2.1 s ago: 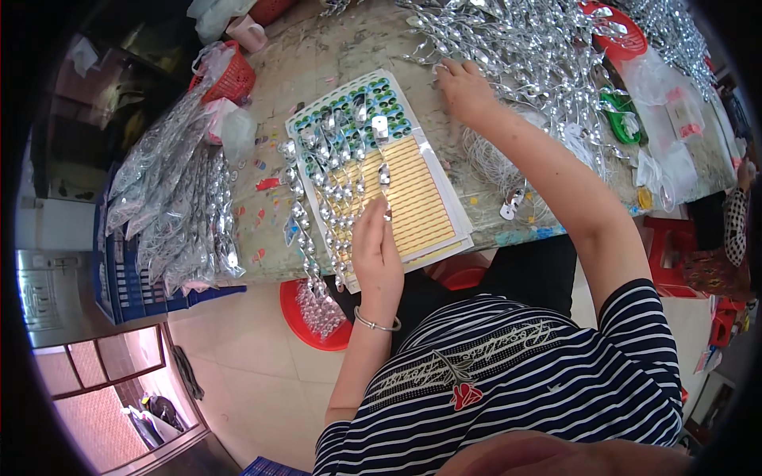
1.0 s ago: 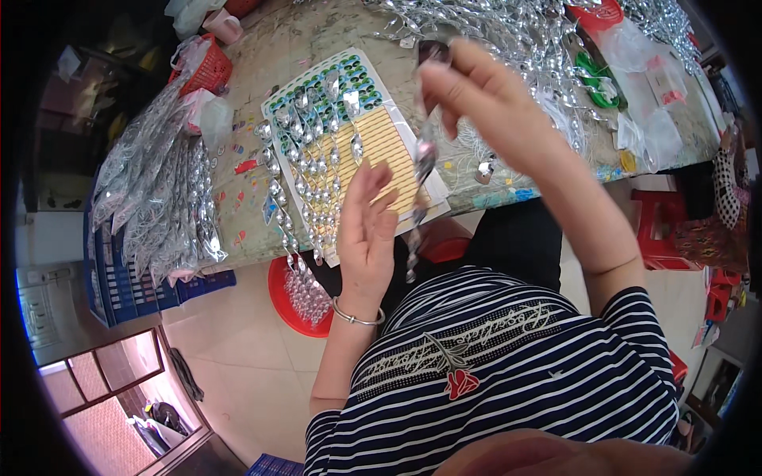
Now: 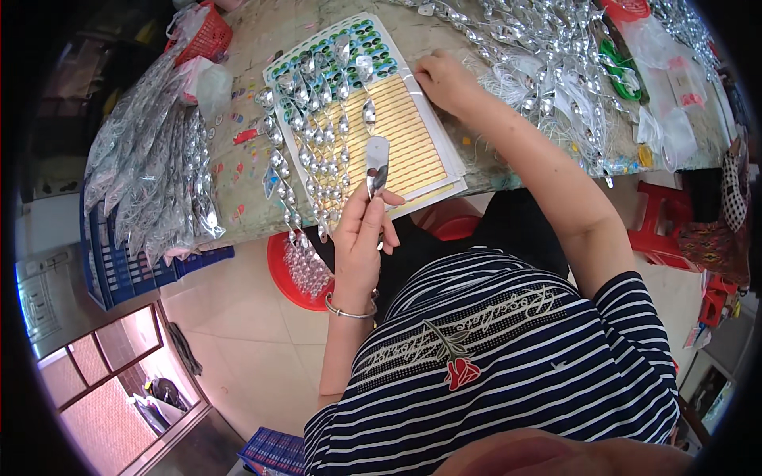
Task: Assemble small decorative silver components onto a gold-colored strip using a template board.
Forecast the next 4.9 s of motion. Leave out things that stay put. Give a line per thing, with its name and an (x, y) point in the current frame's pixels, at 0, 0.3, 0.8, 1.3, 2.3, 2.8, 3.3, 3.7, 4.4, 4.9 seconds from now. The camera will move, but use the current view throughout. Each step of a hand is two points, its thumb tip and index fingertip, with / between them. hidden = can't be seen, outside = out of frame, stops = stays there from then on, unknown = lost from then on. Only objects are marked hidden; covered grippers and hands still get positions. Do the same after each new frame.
twisted silver strip: (376, 173) (385, 184) (389, 186) (391, 192) (426, 187) (425, 190) (425, 193) (427, 194) (437, 208) (429, 228)
thin white string: hidden hidden (469, 157) (473, 160) (443, 201) (440, 190) (439, 192) (439, 193) (446, 191) (448, 199)
left hand: (376, 200)/(386, 183) (382, 211)/(391, 194) (386, 213)/(393, 196) (387, 218)/(397, 202) (418, 215)/(425, 193) (421, 218)/(416, 185) (421, 220)/(416, 190) (425, 224)/(419, 192) (438, 241)/(438, 194) (439, 248)/(445, 205)
right hand: (416, 71)/(419, 67) (436, 60)/(437, 53) (475, 168)/(468, 151) (486, 172)/(490, 165) (453, 205)/(445, 206) (459, 200)/(457, 200) (458, 200)/(457, 201) (457, 200)/(456, 203) (456, 200)/(457, 195) (458, 197)/(455, 194)

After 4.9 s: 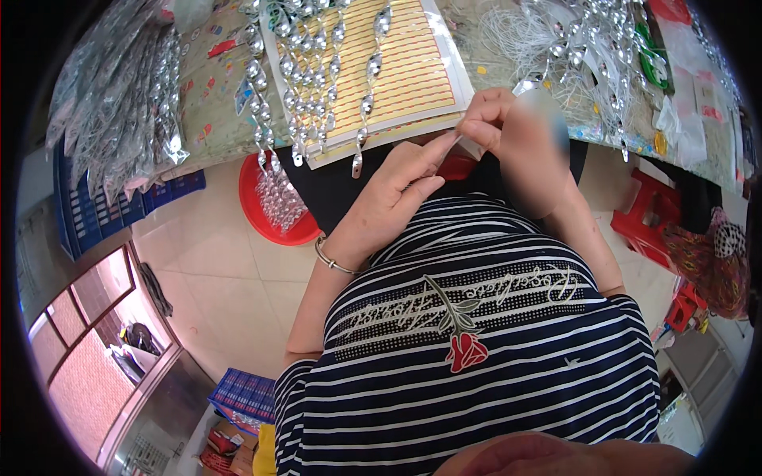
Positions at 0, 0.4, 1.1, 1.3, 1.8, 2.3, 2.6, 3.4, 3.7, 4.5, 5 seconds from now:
twisted silver strip: (430, 160) (420, 177) (404, 176) (413, 172) hidden hidden hidden hidden hidden hidden hidden
thin white string: (458, 129) (457, 137) (456, 151) (465, 140) (458, 126) (460, 131) (462, 123) (446, 135) (446, 122) (452, 129) (452, 129)
left hand: (438, 185)/(452, 135) (444, 186)/(452, 147) (401, 168)/(413, 159) (413, 163)/(424, 152) (438, 147)/(448, 145) (437, 162)/(446, 160) (441, 157)/(454, 154) (450, 149)/(462, 144) (443, 133)/(451, 135) (440, 138)/(449, 139) (443, 143)/(452, 142)
right hand: (471, 127)/(467, 124) (458, 141)/(455, 145) (526, 135)/(524, 133) (557, 103)/(552, 105) (469, 121)/(469, 115) (496, 85)/(486, 86) (484, 87)/(468, 93) (457, 132)/(452, 122) (461, 125)/(457, 116) (471, 122)/(461, 120) (466, 119)/(455, 120)

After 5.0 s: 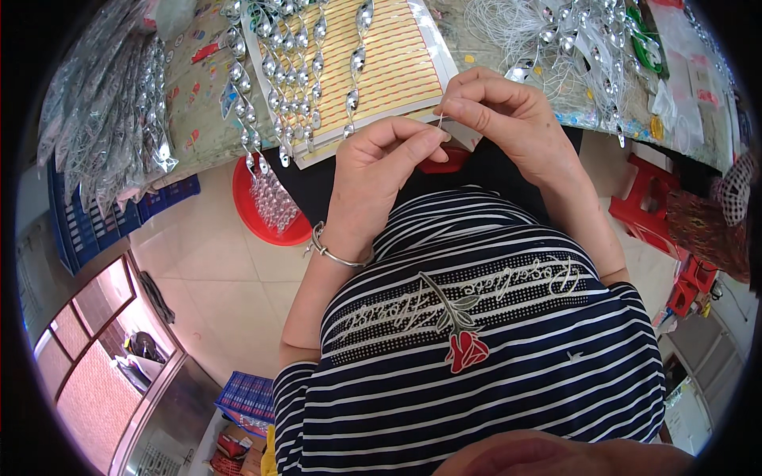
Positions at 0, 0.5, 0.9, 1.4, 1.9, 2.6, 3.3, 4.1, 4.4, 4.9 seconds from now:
twisted silver strip: hidden hidden hidden hidden (307, 259) (310, 253) (314, 258) (315, 253) (316, 251) (322, 248)
thin white string: (441, 120) (443, 117) (439, 122) (442, 112) (444, 133) (455, 138) (447, 148) (455, 130) (458, 123) (453, 130)
left hand: (431, 135)/(441, 133) (425, 131)/(432, 130) (422, 130)/(429, 126) (428, 128)/(433, 125) (441, 151)/(444, 152) (447, 151)/(454, 150) (439, 158)/(446, 156) (442, 144)/(447, 148) (453, 142)/(457, 140) (449, 144)/(455, 144)
right hand: (455, 109)/(443, 110) (460, 105)/(450, 107) (460, 119)/(457, 119) (456, 109)/(456, 110) (451, 131)/(456, 135) (464, 131)/(468, 133) (455, 144)/(458, 144) (459, 136)/(459, 133) (467, 127)/(470, 130) (464, 130)/(466, 130)

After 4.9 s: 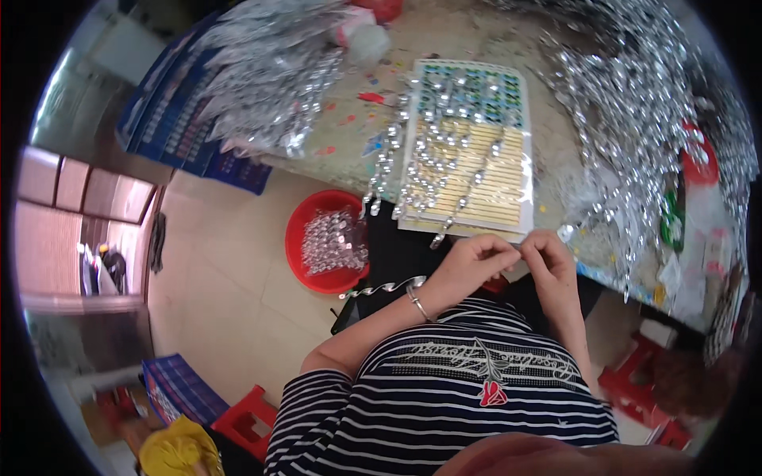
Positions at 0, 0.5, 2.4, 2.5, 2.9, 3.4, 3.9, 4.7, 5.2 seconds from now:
right hand: (526, 251)/(527, 252) (524, 249)/(523, 252) (530, 251)/(519, 248) (526, 251)/(516, 248) (534, 251)/(535, 251) (550, 256)/(540, 261) (517, 272)/(518, 264) (511, 272)/(514, 265) (517, 268)/(518, 263)

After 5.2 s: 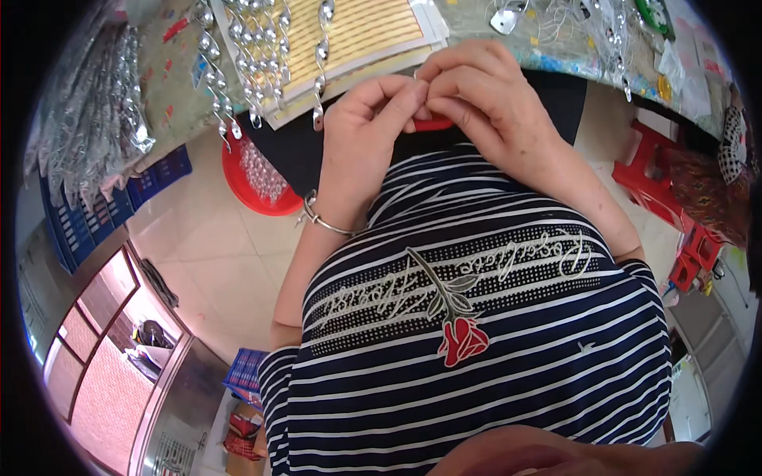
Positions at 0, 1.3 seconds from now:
thin white string: (416, 75) (430, 87)
right hand: (444, 107)/(441, 99) (449, 69)/(437, 67)

